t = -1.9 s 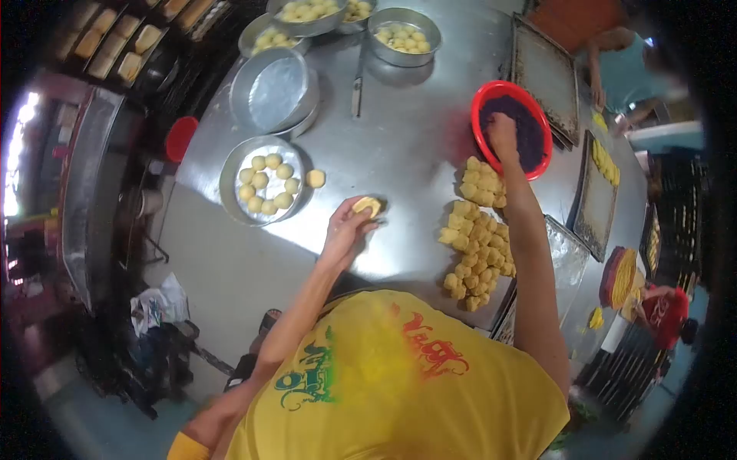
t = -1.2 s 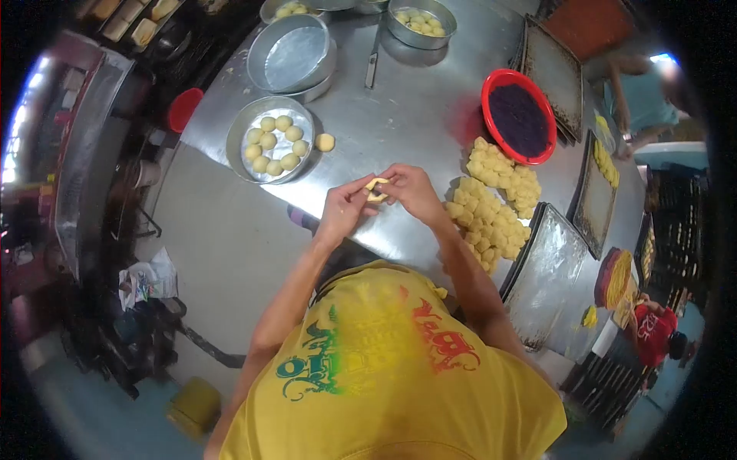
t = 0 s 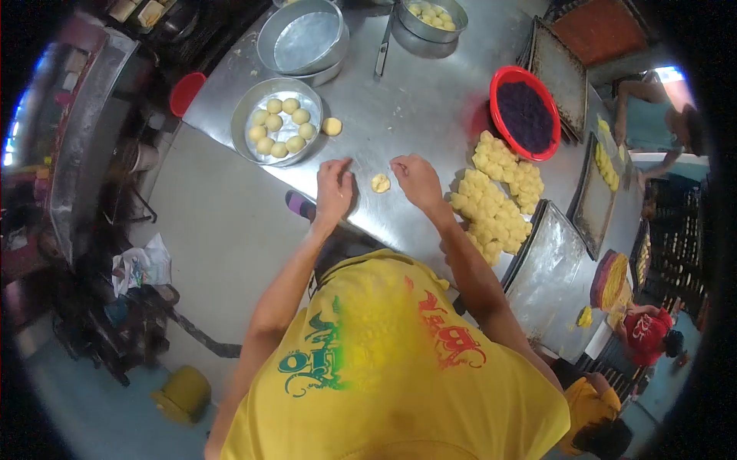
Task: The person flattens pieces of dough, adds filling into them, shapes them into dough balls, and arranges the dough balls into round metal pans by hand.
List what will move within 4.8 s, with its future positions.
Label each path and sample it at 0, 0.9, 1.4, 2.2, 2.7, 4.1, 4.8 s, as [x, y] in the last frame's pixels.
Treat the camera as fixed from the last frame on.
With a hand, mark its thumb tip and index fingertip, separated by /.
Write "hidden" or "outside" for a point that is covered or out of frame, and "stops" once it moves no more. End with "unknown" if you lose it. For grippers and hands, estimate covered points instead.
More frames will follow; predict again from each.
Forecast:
yellow dough piece: [381, 183] [381, 183] [381, 183] [381, 183] [381, 183] [283, 119] hidden
yellow dough ball: [332, 127] hidden hidden hidden [365, 177] hidden hidden
left hand: [349, 177]/[348, 160] [369, 158]/[367, 146] [367, 182]/[373, 173] [375, 153]/[376, 148] [366, 181]/[371, 162] [272, 136]/[266, 122] [273, 132]/[274, 124]
right hand: [393, 173]/[389, 166] [394, 160]/[395, 153] [386, 178]/[383, 171] [394, 168]/[395, 164] [427, 145]/[426, 141] [287, 123]/[289, 116] [290, 124]/[288, 118]

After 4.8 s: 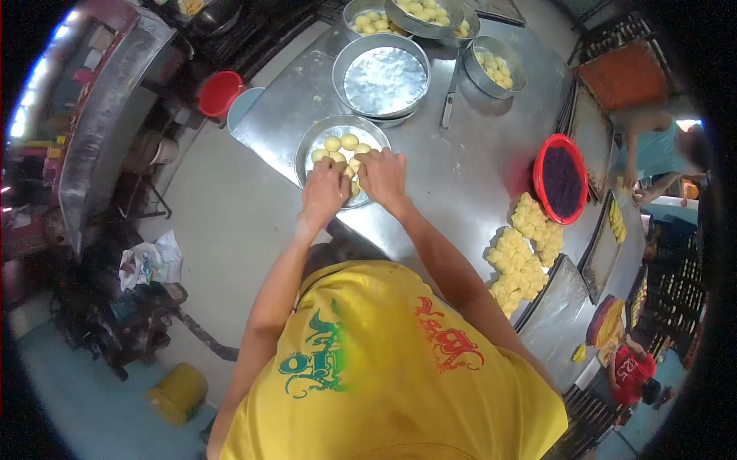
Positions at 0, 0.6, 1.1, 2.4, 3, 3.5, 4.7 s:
round metal pan of dough balls: [343, 159] [344, 161] [382, 188] [502, 47] [495, 40] stops
empty round metal pan: [381, 76] [381, 76] [381, 76] [381, 76] [381, 79] [367, 74] [299, 126]
left hand: [345, 177]/[345, 167] [342, 180]/[344, 162] [319, 160]/[318, 142] [348, 114]/[338, 97] [346, 88]/[333, 83] [333, 104]/[334, 93] [259, 240]/[255, 237]
right hand: [363, 171]/[360, 163] [385, 168]/[390, 149] [424, 204]/[418, 209] [518, 67]/[510, 69] [513, 69]/[510, 75] [442, 156]/[443, 149] [278, 236]/[279, 229]

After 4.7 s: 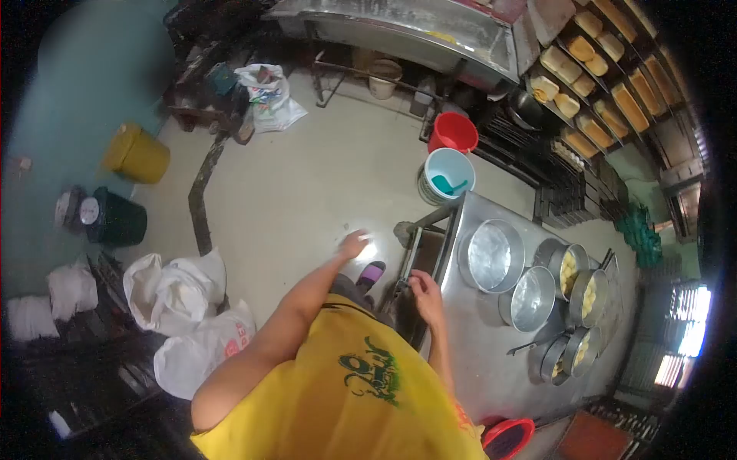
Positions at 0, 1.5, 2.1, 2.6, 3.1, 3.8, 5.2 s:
cluster of yellow dough pieces: [440, 439] [440, 439] [440, 439] [440, 439] [435, 432] [441, 432] [485, 394]
left hand: [369, 238]/[366, 231] [309, 208]/[309, 210] [472, 336]/[471, 351] [460, 285]/[456, 288] [455, 392]/[451, 390] [448, 435]/[455, 429] [472, 265]/[464, 233]
right hand: [412, 279]/[412, 273] [365, 296]/[365, 300] [451, 348]/[456, 345] [436, 409]/[434, 407] [450, 442]/[445, 447] [451, 439]/[463, 434] [428, 445]/[436, 449]

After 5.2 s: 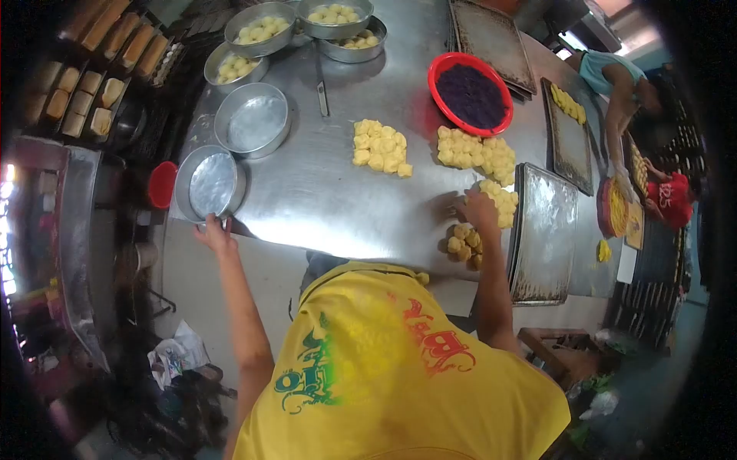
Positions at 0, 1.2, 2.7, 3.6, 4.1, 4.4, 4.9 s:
empty round metal pan: [210, 184] [255, 195] stops
red bowl of purple filling: [470, 94] [470, 94] [396, 88] stops
yellow dough piece: hidden [325, 200] [363, 209] [339, 218] [354, 222] [352, 224] [327, 227]
left hand: [213, 214]/[194, 223] [320, 199]/[324, 198] [368, 211]/[361, 200] [333, 217]/[335, 205] [347, 221]/[345, 212] [346, 225]/[349, 214] [317, 225]/[326, 217]
right hand: [459, 207]/[469, 193] [370, 178]/[365, 168] [427, 93]/[427, 95] [340, 217]/[343, 212] [364, 223]/[355, 214] [352, 223]/[353, 218] [406, 161]/[405, 156]

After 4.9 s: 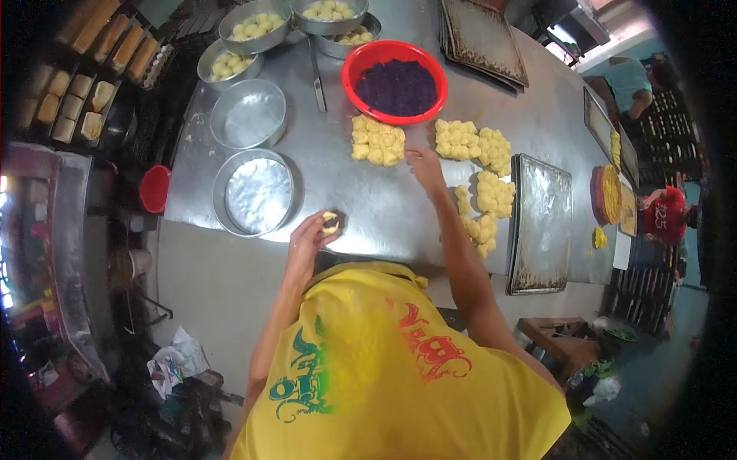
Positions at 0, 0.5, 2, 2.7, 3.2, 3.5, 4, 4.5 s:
cluster of yellow dough pieces: [378, 141] [378, 143] [359, 163] stops
yellow dough piece: [330, 222] [338, 223] [328, 225] [342, 232] [344, 213] [340, 209] [337, 211] [338, 219]
left hand: [321, 220]/[329, 212] [330, 221]/[333, 213] [317, 225]/[323, 215] [340, 234]/[337, 221] [340, 227]/[338, 208] [334, 213]/[335, 206] [330, 215]/[330, 203] [331, 226]/[332, 218]
right hand: [405, 154]/[404, 150] [388, 129]/[389, 122] [384, 158]/[385, 146] [389, 172]/[388, 160] [350, 216]/[344, 203] [344, 209]/[341, 204] [346, 206]/[339, 200] [350, 225]/[349, 224]

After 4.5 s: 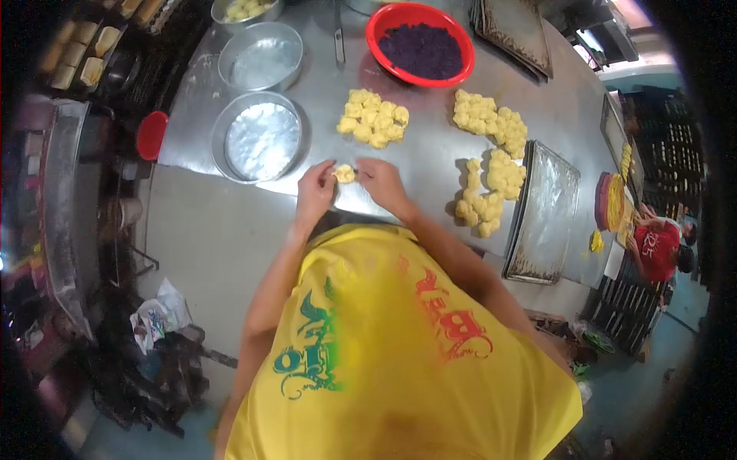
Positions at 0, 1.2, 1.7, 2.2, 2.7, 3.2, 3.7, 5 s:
yellow dough piece: [344, 174] [325, 159] [325, 159] [325, 159] [325, 159] [325, 159] [325, 159] hidden
yellow dough piece: hidden [376, 150] [343, 168] [373, 158] [401, 167] [397, 174] [379, 200] hidden
left hand: [336, 180]/[338, 172] [375, 149]/[376, 152] [344, 173]/[342, 163] [363, 161]/[371, 148] [396, 183]/[396, 163] [394, 188]/[392, 181] [320, 171]/[303, 158] [350, 187]/[357, 175]
right hand: [356, 181]/[355, 181] [388, 147]/[383, 141] [424, 54]/[421, 50] [378, 157]/[377, 146] [403, 167]/[400, 158] [404, 184]/[401, 175] [377, 201]/[379, 190] [416, 194]/[416, 183]

